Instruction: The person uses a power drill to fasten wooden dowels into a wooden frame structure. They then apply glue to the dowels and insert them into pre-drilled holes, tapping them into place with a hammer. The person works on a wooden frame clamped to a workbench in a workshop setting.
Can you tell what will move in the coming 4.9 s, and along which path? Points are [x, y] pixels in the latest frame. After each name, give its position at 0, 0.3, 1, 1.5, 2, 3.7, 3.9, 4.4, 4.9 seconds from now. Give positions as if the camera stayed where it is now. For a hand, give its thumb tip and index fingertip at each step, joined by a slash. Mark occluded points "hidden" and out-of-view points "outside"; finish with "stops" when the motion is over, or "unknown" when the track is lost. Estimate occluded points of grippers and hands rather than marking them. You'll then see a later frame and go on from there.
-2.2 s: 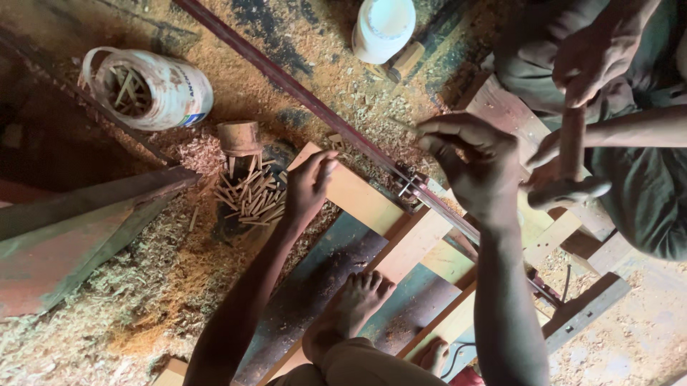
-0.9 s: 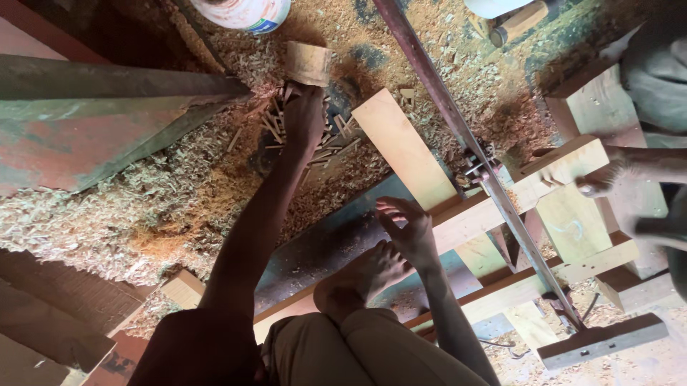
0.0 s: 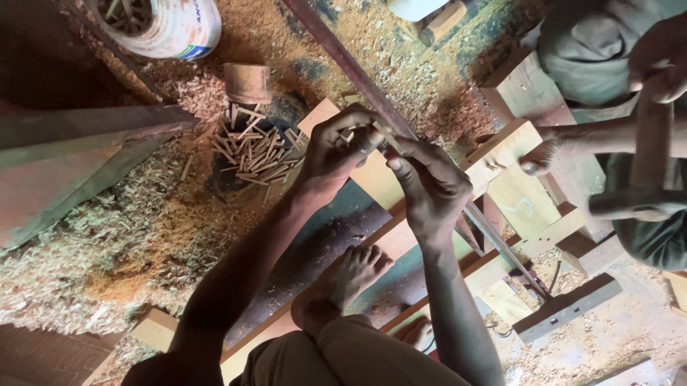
thin wooden dowel: [391, 140] outside outside hidden hidden hidden [550, 237] hidden hidden
handful of wooden dowels: [347, 135] hidden hidden hidden hidden [394, 65] [406, 70] [389, 74] [275, 171]
left hand: [378, 138]/[384, 133] [385, 85]/[387, 73] [392, 55]/[384, 65] [393, 56]/[385, 66] [394, 60]/[390, 62] [397, 66]/[401, 71] [409, 68]/[409, 72] [405, 68]/[395, 68] [283, 164]/[278, 163]
right hand: [398, 162]/[401, 149] [466, 15]/[463, 14] outside outside/[460, 1] [659, 290]/[652, 285] [564, 247]/[565, 247] [566, 247]/[567, 248] [553, 250]/[579, 255] [443, 213]/[443, 207]

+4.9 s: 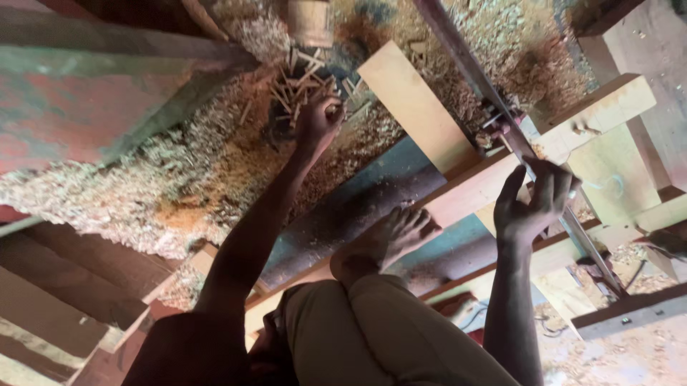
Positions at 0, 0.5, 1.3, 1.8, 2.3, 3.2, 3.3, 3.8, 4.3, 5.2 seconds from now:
handful of wooden dowels: [334, 110] [577, 63] hidden hidden hidden hidden hidden hidden [608, 54] [365, 103]
left hand: [344, 103]/[338, 102] [586, 53]/[572, 58] [576, 85]/[558, 103] [568, 96]/[552, 113] [574, 92]/[551, 112] [571, 98]/[559, 116] [574, 96]/[560, 116] [578, 99]/[559, 111] [616, 55]/[607, 74] [360, 107]/[362, 106]
right hand: [522, 167]/[525, 158] [610, 138]/[627, 130] [597, 142]/[615, 133] [580, 142]/[601, 131] [588, 148]/[603, 135] [589, 147]/[606, 133] [592, 147]/[606, 133] [587, 145]/[596, 131] [585, 137]/[586, 127] [588, 141]/[589, 131]

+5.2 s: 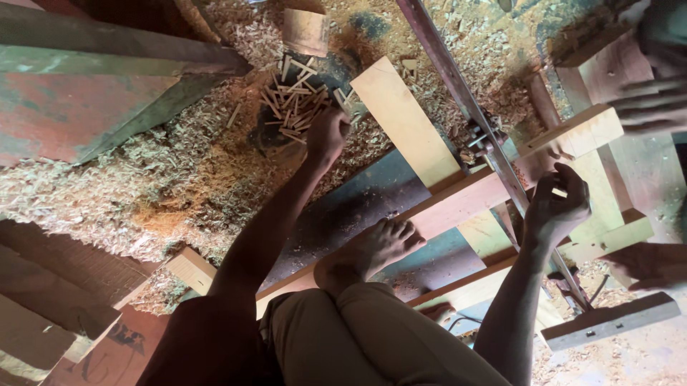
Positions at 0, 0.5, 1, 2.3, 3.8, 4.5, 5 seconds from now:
handful of wooden dowels: [350, 120] [329, 138] hidden hidden [290, 119] [317, 105] [312, 85]
left hand: [345, 124]/[348, 123] [326, 160]/[327, 156] [330, 131]/[329, 120] [323, 119]/[321, 118] [302, 109]/[294, 108] [317, 110]/[311, 103] [305, 81]/[297, 61]
right hand: [554, 179]/[555, 170] [553, 176]/[555, 163] [546, 173]/[547, 165] [549, 176]/[546, 165] [357, 163]/[354, 159] [345, 168]/[344, 159] [338, 170]/[336, 149]

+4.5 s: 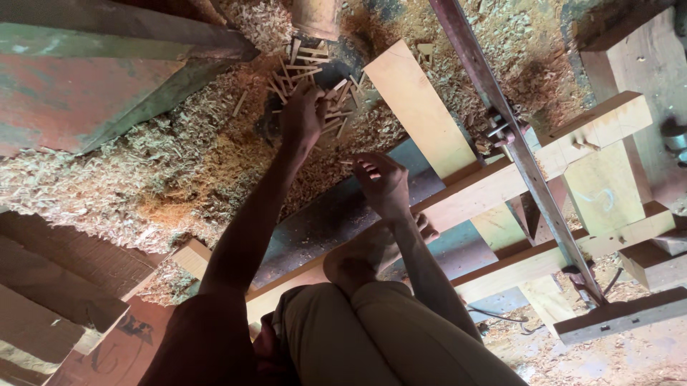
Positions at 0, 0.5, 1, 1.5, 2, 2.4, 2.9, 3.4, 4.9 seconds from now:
thin wooden dowel: hidden hidden hidden hidden hidden [386, 118] [431, 138] hidden hidden
handful of wooden dowels: [326, 96] [321, 75] [316, 54] [328, 79] [343, 110] [359, 141] [387, 141] hidden hidden
left hand: [326, 102]/[320, 94] [314, 70]/[307, 49] [312, 59]/[313, 51] [317, 87]/[309, 66] [328, 92]/[322, 90] [377, 129]/[383, 120] [416, 153]/[417, 137] [314, 97]/[307, 95] outside
right hand: [357, 164]/[356, 155] [350, 165]/[349, 144] [369, 173]/[366, 157] [372, 172]/[369, 156] [375, 173]/[374, 159] [390, 161]/[392, 147] [447, 150]/[455, 141] [350, 177]/[349, 153] outside/[634, 5]

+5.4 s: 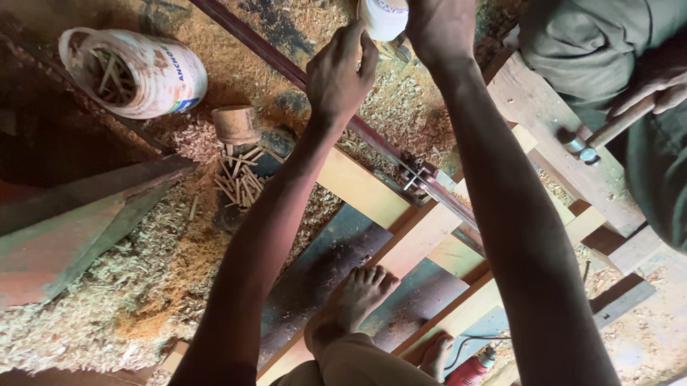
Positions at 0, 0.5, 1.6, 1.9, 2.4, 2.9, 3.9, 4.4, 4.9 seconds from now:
thin wooden dowel: hidden hidden [465, 120] [589, 249] [563, 246] [555, 242] [546, 238] [546, 235] [405, 196]
handful of wooden dowels: hidden hidden [319, 48] [323, 41] [324, 37] [325, 40] [322, 33] [324, 29] [329, 27]
left hand: [365, 38]/[359, 21] [364, 38]/[363, 26] [327, 33]/[342, 27] [328, 33]/[343, 29] [328, 36]/[343, 32] [333, 34]/[342, 35] [329, 24]/[343, 23] [334, 25]/[347, 20] [336, 21]/[349, 16]
right hand: outside outside/[452, 10] [526, 167]/[520, 153] [616, 269]/[612, 263] [587, 263]/[587, 260] [576, 251]/[572, 255] [567, 253]/[573, 256] [562, 250]/[576, 257] [556, 257]/[597, 264]

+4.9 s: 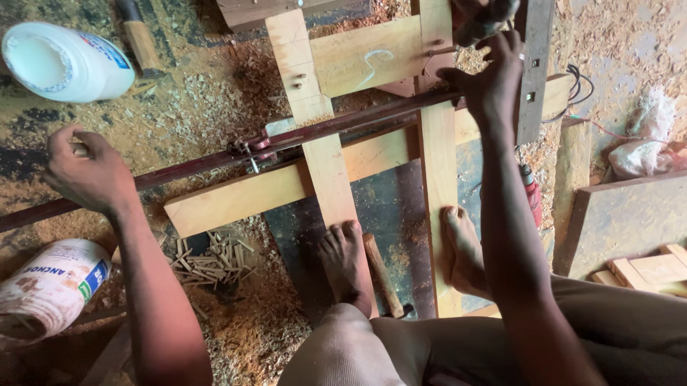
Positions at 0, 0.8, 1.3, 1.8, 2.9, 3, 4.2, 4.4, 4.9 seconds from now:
handful of wooden dowels: [81, 149] hidden hidden hidden [359, 323] [366, 327] [333, 332] [330, 315] hidden
left hand: [81, 140]/[79, 129] [104, 138]/[97, 134] [100, 155]/[89, 151] [287, 239]/[286, 229] [381, 328]/[369, 329] [386, 330]/[377, 328] [348, 327]/[342, 331] [342, 309]/[338, 311] [318, 258]/[317, 254]
right hand: [440, 72]/[471, 37] [417, 114]/[416, 109] [456, 117]/[467, 104] unknown

